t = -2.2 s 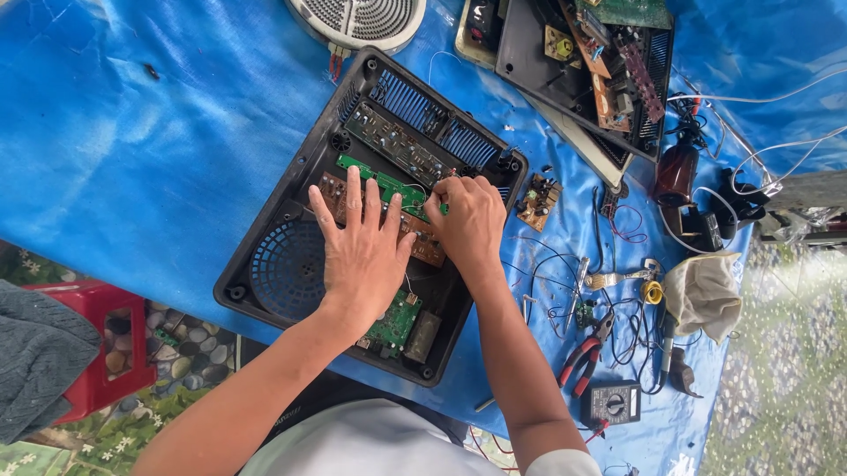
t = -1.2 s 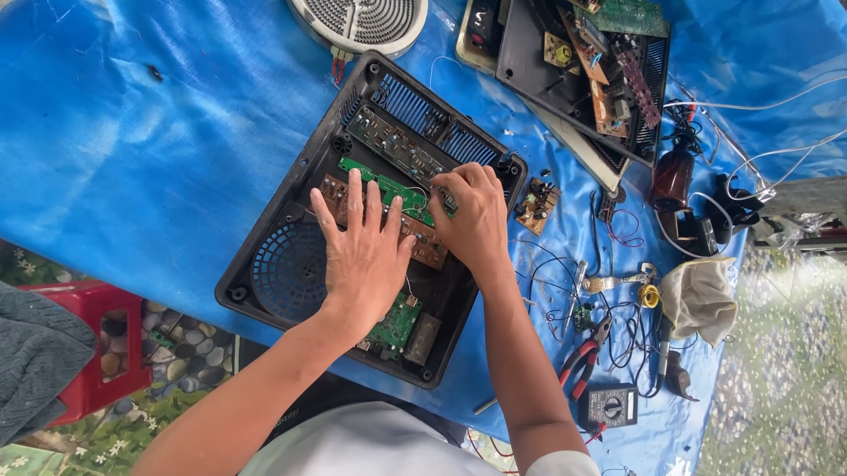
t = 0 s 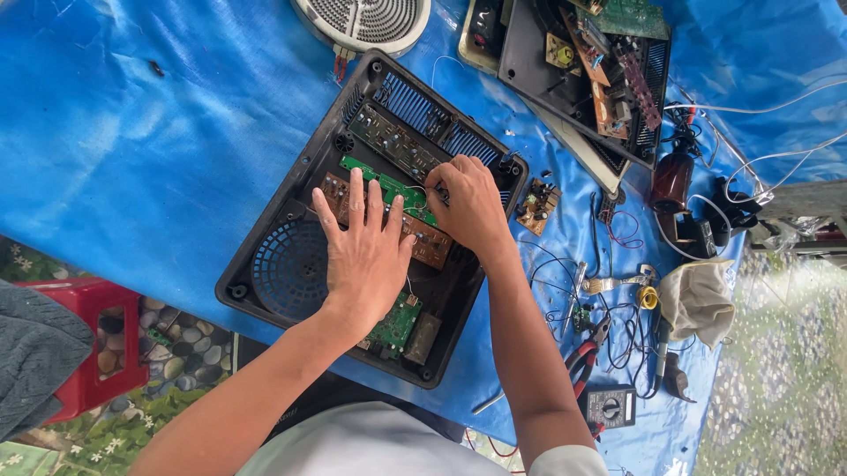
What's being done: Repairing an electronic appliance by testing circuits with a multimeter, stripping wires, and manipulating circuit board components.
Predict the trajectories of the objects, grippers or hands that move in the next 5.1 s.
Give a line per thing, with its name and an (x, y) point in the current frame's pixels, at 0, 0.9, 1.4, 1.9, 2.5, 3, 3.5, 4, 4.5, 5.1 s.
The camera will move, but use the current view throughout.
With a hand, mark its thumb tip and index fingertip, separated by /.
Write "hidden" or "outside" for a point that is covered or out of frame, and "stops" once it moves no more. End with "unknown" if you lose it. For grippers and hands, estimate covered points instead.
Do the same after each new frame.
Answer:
left hand: (415, 238)/(399, 201) (414, 237)/(398, 203) (418, 239)/(398, 204) (409, 253)/(383, 225) (377, 273)/(350, 233) (337, 274)/(309, 237) (322, 275)/(296, 241) (312, 280)/(290, 247) (272, 282)/(265, 252) (228, 279)/(222, 241)
right hand: (431, 194)/(433, 190) (449, 190)/(446, 182) (442, 192)/(441, 189) (431, 192)/(435, 190) (433, 185)/(437, 188) (426, 191)/(431, 183) (432, 182)/(434, 184) (436, 186)/(432, 180) (453, 192)/(448, 188) (452, 204)/(454, 189)

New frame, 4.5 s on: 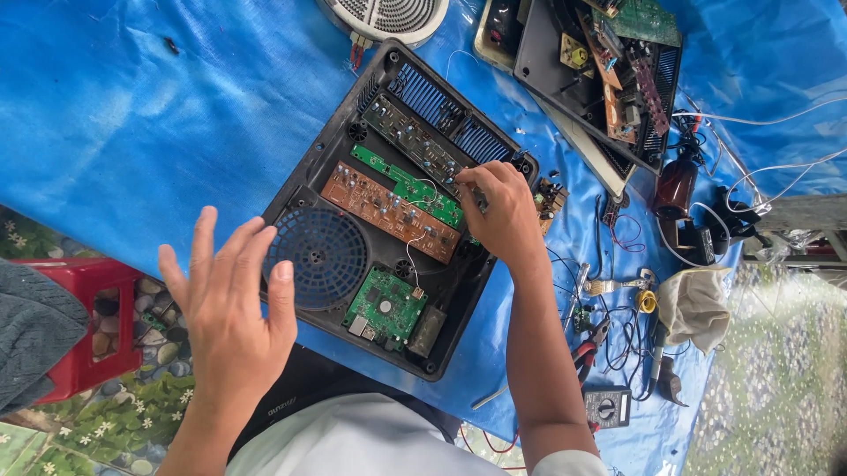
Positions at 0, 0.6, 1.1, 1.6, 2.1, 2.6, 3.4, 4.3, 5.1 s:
left hand: (282, 267)/(275, 237) (238, 261)/(232, 223) (221, 256)/(216, 219) (233, 251)/(258, 226) (234, 252)/(259, 229) (234, 251)/(260, 229) (234, 250)/(260, 229) (234, 249)/(259, 229) (243, 243)/(263, 229)
right hand: (463, 187)/(458, 182) (460, 198)/(463, 184) (456, 200)/(459, 185) (460, 195)/(459, 188) (459, 199)/(460, 192) (454, 198)/(459, 195) (456, 197)/(458, 197) (464, 196)/(466, 193) (486, 214)/(503, 182)

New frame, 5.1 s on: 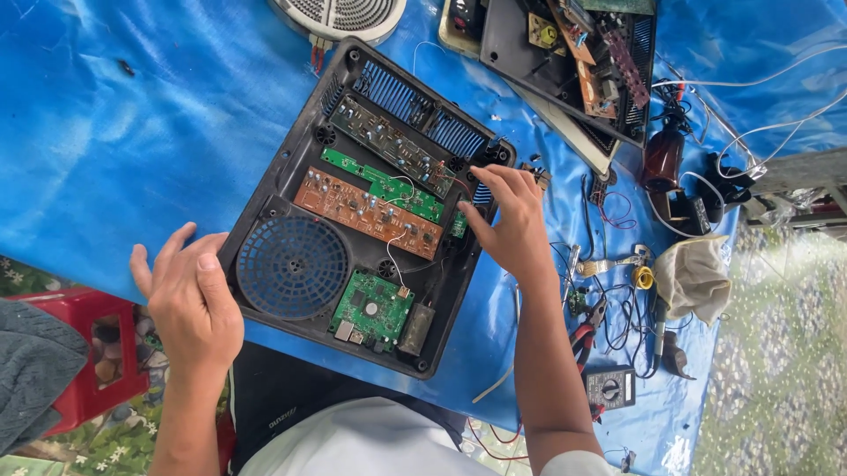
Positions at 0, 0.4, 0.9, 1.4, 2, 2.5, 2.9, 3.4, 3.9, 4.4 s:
right hand: (460, 204)/(472, 170) (444, 196)/(455, 156) (442, 196)/(454, 159) (441, 195)/(448, 165) (431, 204)/(435, 189) (418, 204)/(429, 202) (418, 203)/(429, 200) (418, 206)/(432, 208) stops

